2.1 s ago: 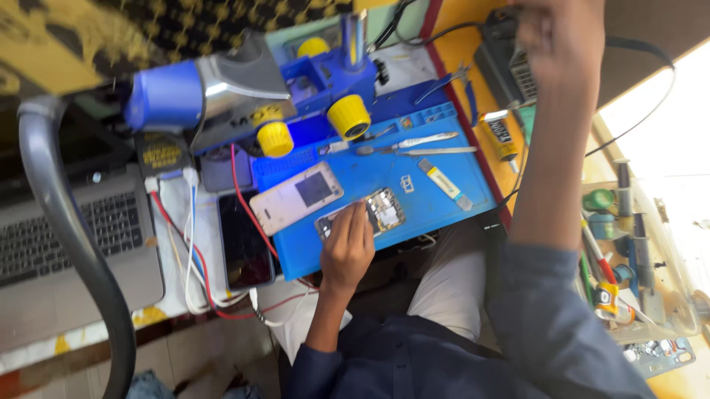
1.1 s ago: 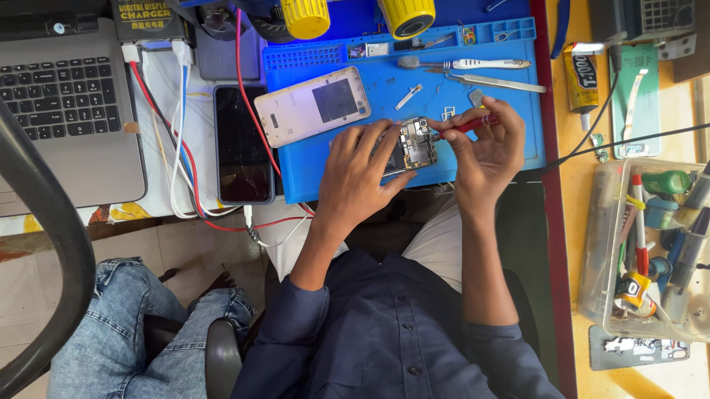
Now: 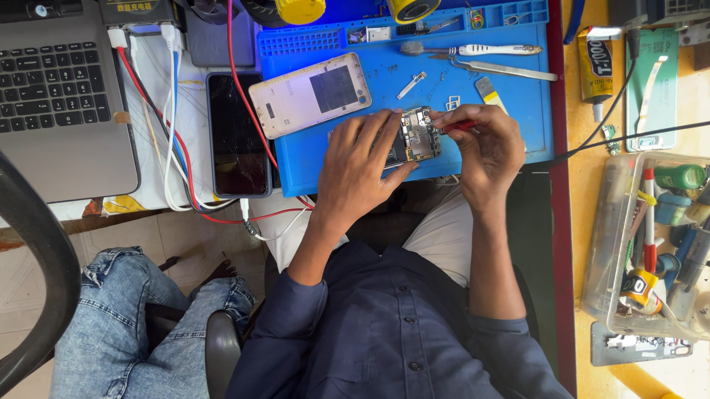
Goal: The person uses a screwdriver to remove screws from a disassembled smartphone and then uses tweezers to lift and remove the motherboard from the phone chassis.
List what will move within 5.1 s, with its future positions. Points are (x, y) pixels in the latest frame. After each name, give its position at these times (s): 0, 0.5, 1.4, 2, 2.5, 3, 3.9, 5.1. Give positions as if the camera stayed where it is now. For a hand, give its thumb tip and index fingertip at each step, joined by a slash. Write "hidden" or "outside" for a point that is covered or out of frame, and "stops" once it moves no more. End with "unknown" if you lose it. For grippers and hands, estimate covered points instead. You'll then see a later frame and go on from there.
red precision screwdriver: (461, 125) (457, 126) (454, 124) (451, 125) (455, 120) (453, 113) (476, 127) (453, 143)
left hand: (413, 168)/(396, 114) (413, 169)/(395, 115) (413, 168)/(396, 116) (405, 168)/(403, 119) (405, 166)/(410, 122) (404, 165)/(409, 122) (420, 146)/(414, 140) (415, 134)/(410, 132)
right hand: (451, 123)/(472, 102) (453, 128)/(460, 111) (454, 122)/(458, 109) (454, 123)/(461, 101) (451, 121)/(458, 100) (443, 124)/(456, 101) (457, 129)/(504, 109) (439, 146)/(453, 132)

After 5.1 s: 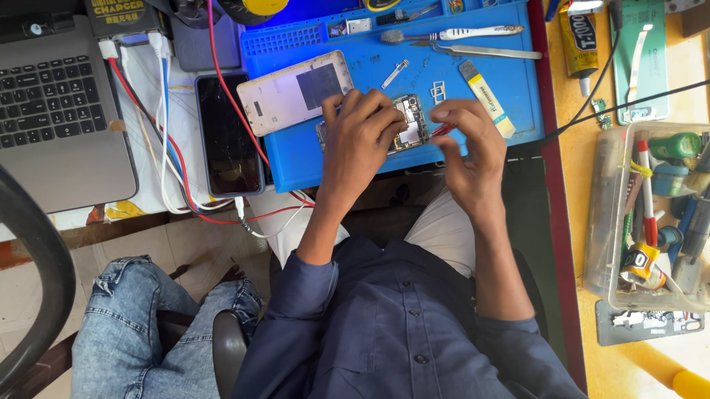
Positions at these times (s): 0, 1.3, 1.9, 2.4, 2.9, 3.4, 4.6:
red precision screwdriver: (443, 130) (446, 128) (455, 125) (448, 120) (453, 119) (454, 89) (451, 79)
right hand: (429, 134)/(441, 118) (444, 128)/(445, 115) (441, 126)/(464, 105) (437, 129)/(452, 105) (445, 122)/(468, 94) (437, 99)/(479, 66) (435, 86)/(470, 55)

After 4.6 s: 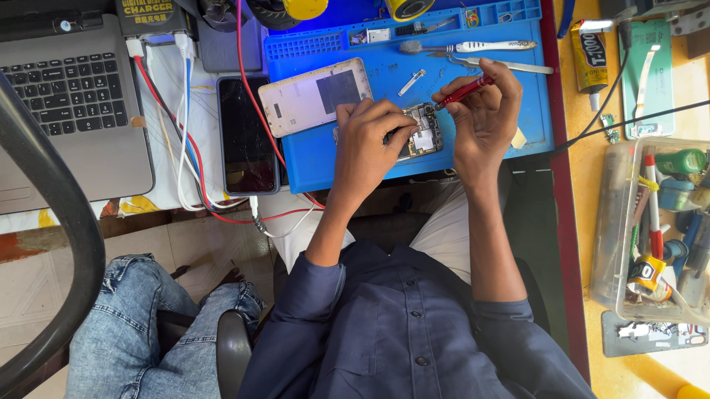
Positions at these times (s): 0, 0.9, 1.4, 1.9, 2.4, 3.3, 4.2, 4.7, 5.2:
red precision screwdriver: (464, 91) (443, 102) (431, 101) (451, 88) (443, 88) (442, 90) (447, 95) (455, 92) (457, 82)
right hand: (447, 97)/(483, 68) (432, 107)/(443, 89) (435, 103)/(430, 85) (438, 96)/(448, 66) (429, 97)/(444, 67) (440, 92)/(448, 65) (433, 107)/(465, 73) (437, 101)/(477, 69) (443, 87)/(478, 55)

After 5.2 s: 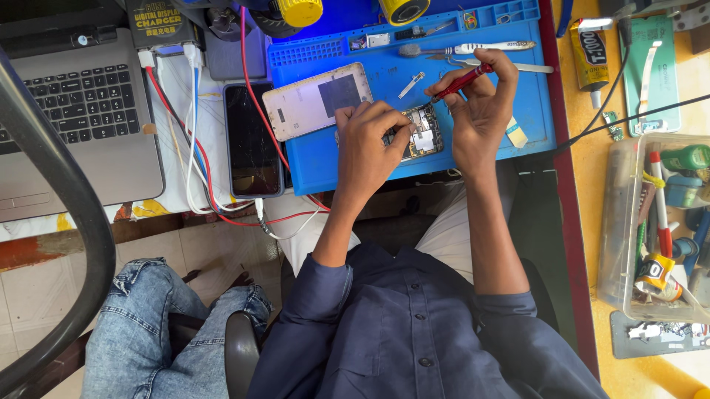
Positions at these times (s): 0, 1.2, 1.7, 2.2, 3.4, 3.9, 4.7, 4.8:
right hand: (444, 89)/(478, 56) (366, 76)/(349, 41) (370, 79)/(363, 45) (472, 32)/outside (440, 88)/(467, 45) (437, 91)/(443, 53) (441, 93)/(476, 52) (438, 94)/(473, 52)

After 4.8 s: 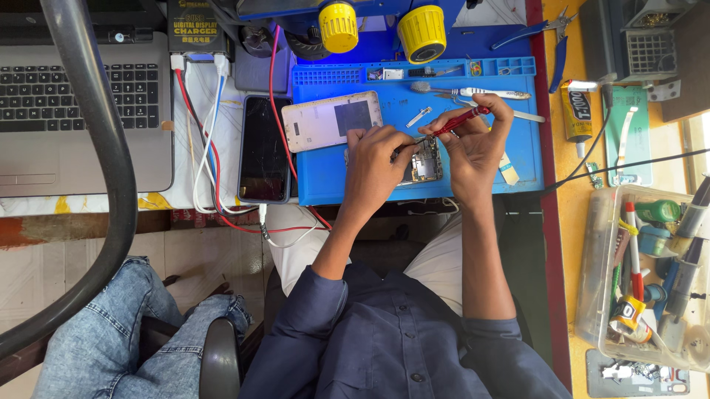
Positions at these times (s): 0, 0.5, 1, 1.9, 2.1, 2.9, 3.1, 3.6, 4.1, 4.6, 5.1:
red precision screwdriver: (457, 121) (474, 117) (457, 120) (452, 121) (451, 119) (453, 116) (451, 112) (453, 116) (461, 110) (459, 113) (447, 115)
right hand: (440, 130)/(475, 97) (458, 122)/(494, 92) (447, 127)/(468, 92) (446, 121)/(450, 102) (446, 124)/(457, 98) (448, 118)/(454, 94) (444, 126)/(455, 97) (447, 121)/(454, 92) (456, 115)/(470, 84) (442, 122)/(463, 92) (442, 123)/(450, 86)

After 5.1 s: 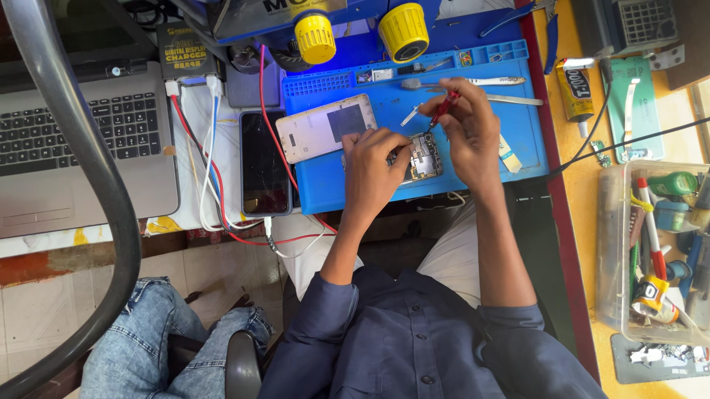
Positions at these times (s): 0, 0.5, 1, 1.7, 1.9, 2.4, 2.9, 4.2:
red precision screwdriver: (443, 107) (454, 105) (445, 112) (485, 121) (480, 121) (440, 125) (440, 119) (444, 176)
left hand: (413, 148)/(408, 148) (416, 139)/(412, 140) (415, 142)/(412, 145) (430, 127)/(425, 129) (497, 20)/(494, 27) outside outside (387, 204)/(365, 157)
right hand: (439, 116)/(442, 79) (446, 112)/(473, 79) (434, 121)/(460, 85) (475, 123)/(506, 97) (469, 123)/(503, 98) (430, 133)/(451, 105) (427, 128)/(453, 97) (439, 180)/(453, 176)

